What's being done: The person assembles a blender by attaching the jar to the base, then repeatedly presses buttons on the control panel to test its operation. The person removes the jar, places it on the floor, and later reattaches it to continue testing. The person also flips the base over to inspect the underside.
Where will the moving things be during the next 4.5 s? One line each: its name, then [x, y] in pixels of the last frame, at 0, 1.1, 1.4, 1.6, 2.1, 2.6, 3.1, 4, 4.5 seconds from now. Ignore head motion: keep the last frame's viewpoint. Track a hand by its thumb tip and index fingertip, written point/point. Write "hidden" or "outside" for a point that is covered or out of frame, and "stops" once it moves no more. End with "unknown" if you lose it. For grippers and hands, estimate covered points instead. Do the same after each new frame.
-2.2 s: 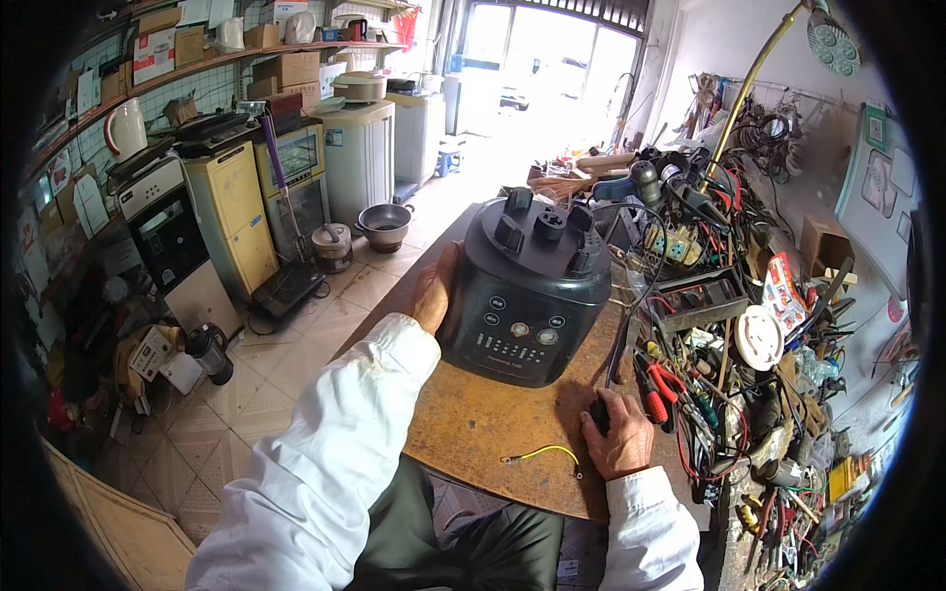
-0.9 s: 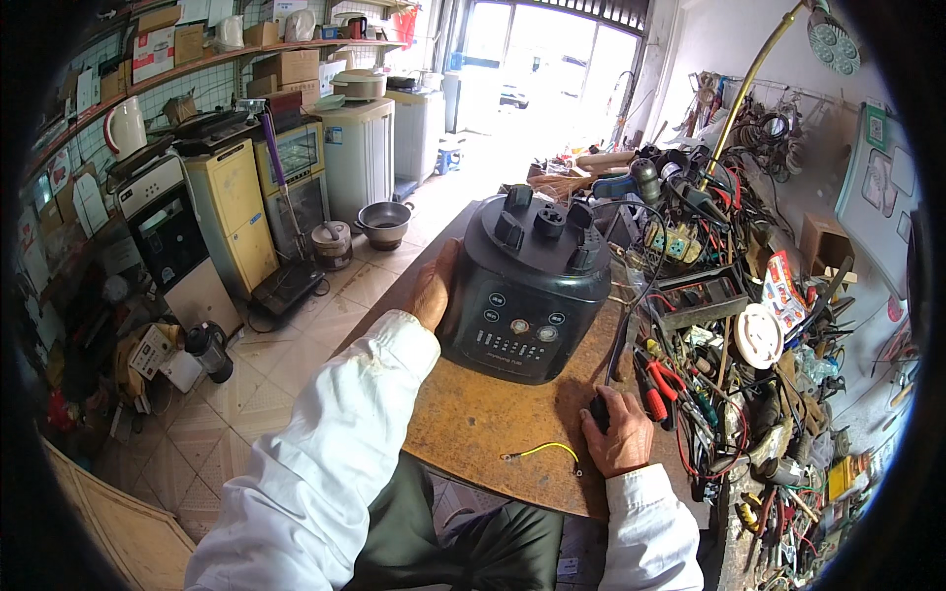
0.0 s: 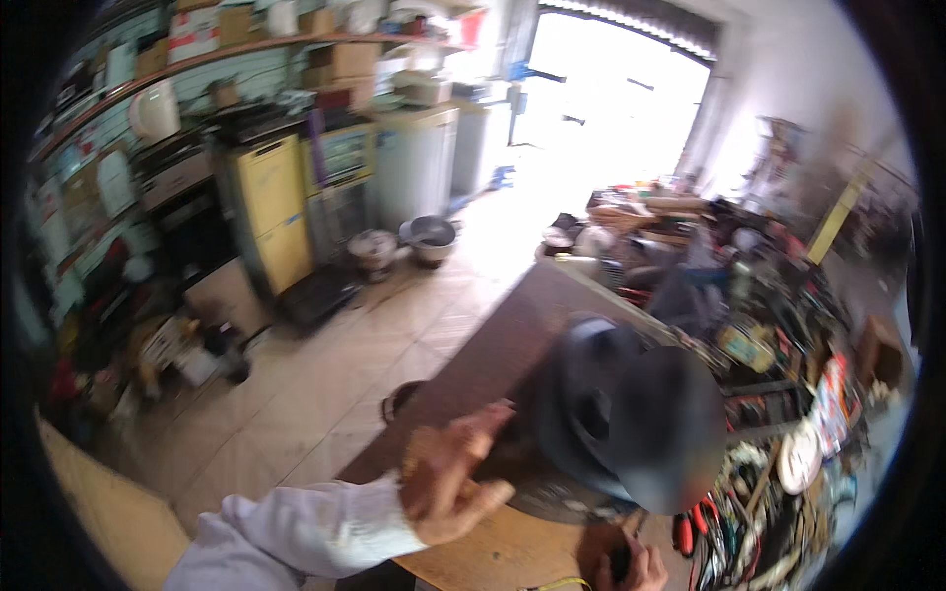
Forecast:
clear blender jar with black lid: [228, 352] [228, 352] [228, 352] [228, 352] [228, 352] [239, 367] [226, 373] [176, 344] [194, 299]
left hand: [500, 481]/[502, 415] [145, 451]/[160, 458] [164, 408]/[174, 421] [181, 417]/[186, 431] [242, 400]/[252, 415] [232, 393]/[238, 403] [244, 414]/[252, 427] [156, 276]/[181, 304] [189, 204]/[212, 240]
right hand: [597, 562]/[622, 533] [454, 552]/[473, 541] [410, 483]/[427, 476] [360, 408]/[371, 399] [259, 342]/[250, 330] [264, 372]/[266, 366] [246, 382]/[248, 377] [168, 358]/[180, 348] [188, 336]/[202, 319]

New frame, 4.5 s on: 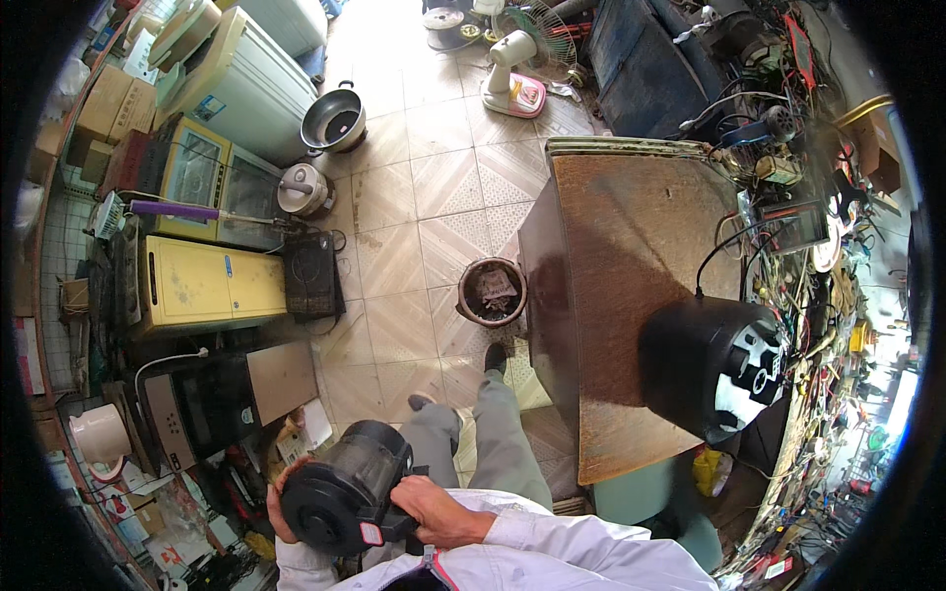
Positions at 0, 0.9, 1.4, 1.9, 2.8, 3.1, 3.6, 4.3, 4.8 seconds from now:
clear blender jar with black lid: [349, 488] [365, 417] [372, 401] [368, 388] hidden hidden [853, 384] [829, 378] [848, 385]
left hand: [262, 485]/[298, 460] [280, 380]/[328, 373] [288, 357]/[333, 356] [283, 342]/[334, 342] unknown
right hand: [410, 521]/[401, 507] [416, 466]/[416, 447] [418, 453]/[420, 433] [418, 448]/[421, 426] [867, 417]/[903, 375] unknown

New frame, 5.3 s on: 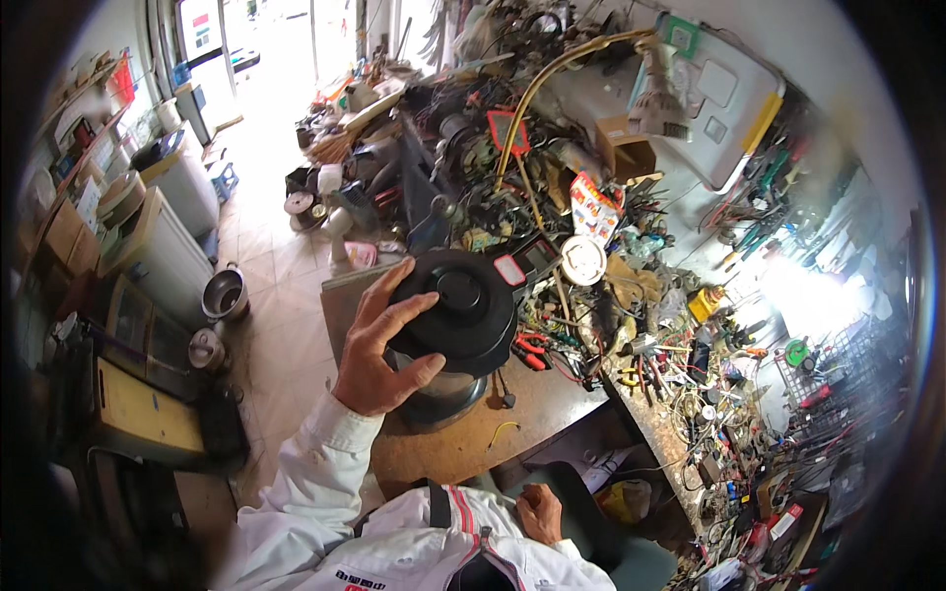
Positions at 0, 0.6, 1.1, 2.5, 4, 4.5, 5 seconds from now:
black blender base: [443, 411] [443, 411] [443, 411] [443, 411] [443, 411] [437, 399] [432, 389]
black power plug with cord: [508, 399] [512, 400] [500, 391] [516, 238] [479, 258] hidden hidden
left hand: [442, 360]/[431, 296] [306, 391]/[306, 368] [397, 472]/[378, 463] [416, 453]/[389, 440] [414, 453]/[391, 440] [362, 411]/[347, 391] [358, 394]/[353, 370]
right hand: [518, 498]/[525, 492] [512, 422]/[501, 403] [493, 414]/[485, 394] [511, 243]/[518, 242] [481, 257]/[481, 262] [465, 371]/[452, 345] [459, 400]/[451, 346]

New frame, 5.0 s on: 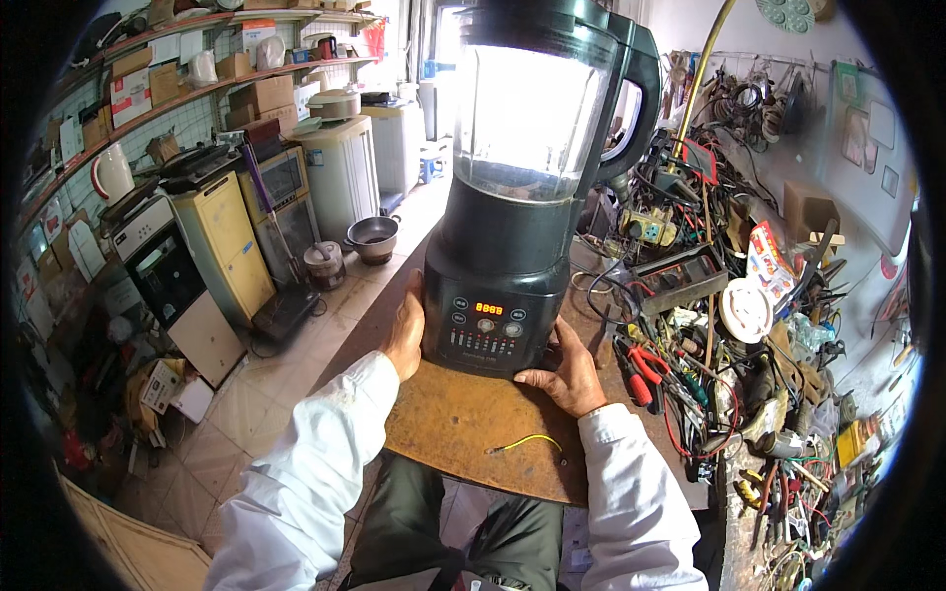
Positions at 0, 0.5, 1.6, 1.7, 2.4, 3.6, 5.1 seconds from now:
black blender base: [489, 315] [505, 285] stops
left hand: [408, 276]/[426, 272] [430, 251]/[447, 261] [481, 334]/[449, 246] stops
right hand: [512, 381]/[548, 307] [527, 348]/[552, 282] [534, 352]/[557, 299] [534, 352]/[557, 299] [533, 351]/[558, 302] [534, 351]/[558, 301] [530, 348]/[563, 294]

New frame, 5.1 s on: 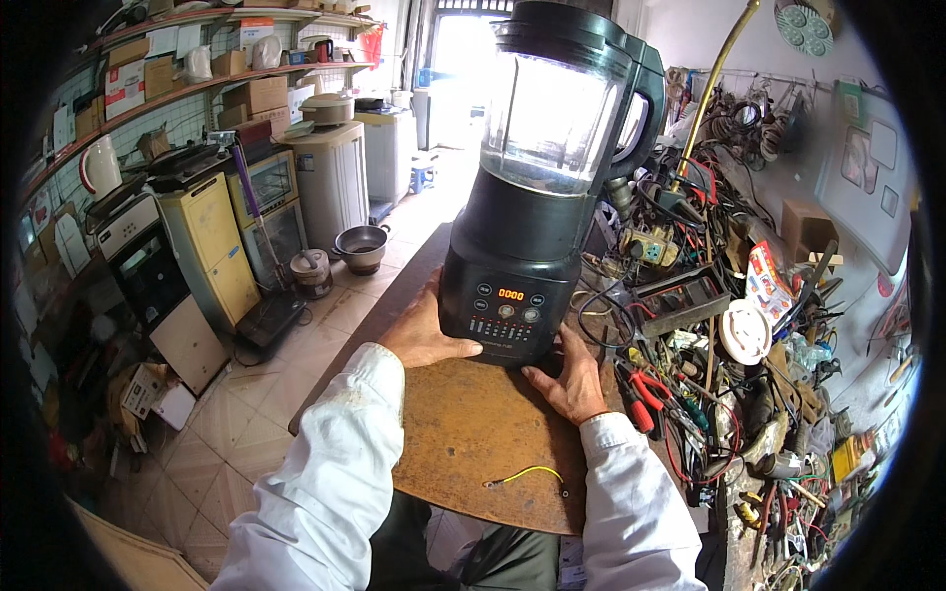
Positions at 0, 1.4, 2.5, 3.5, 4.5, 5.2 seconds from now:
right hand: [525, 371]/[560, 315] [533, 316]/[575, 269] [533, 316]/[573, 271] [533, 316]/[573, 270] [527, 327]/[571, 277] [526, 332]/[572, 278]

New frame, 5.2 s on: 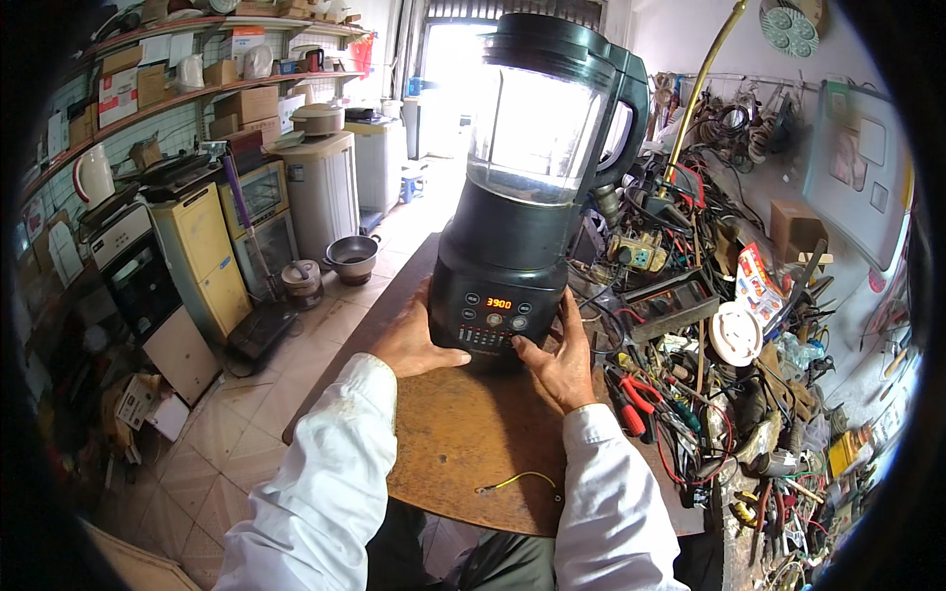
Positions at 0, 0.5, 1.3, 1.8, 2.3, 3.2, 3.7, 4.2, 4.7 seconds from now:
right hand: [516, 340]/[561, 286] [499, 327]/[558, 283] [500, 334]/[557, 284] [497, 379]/[548, 298] stops

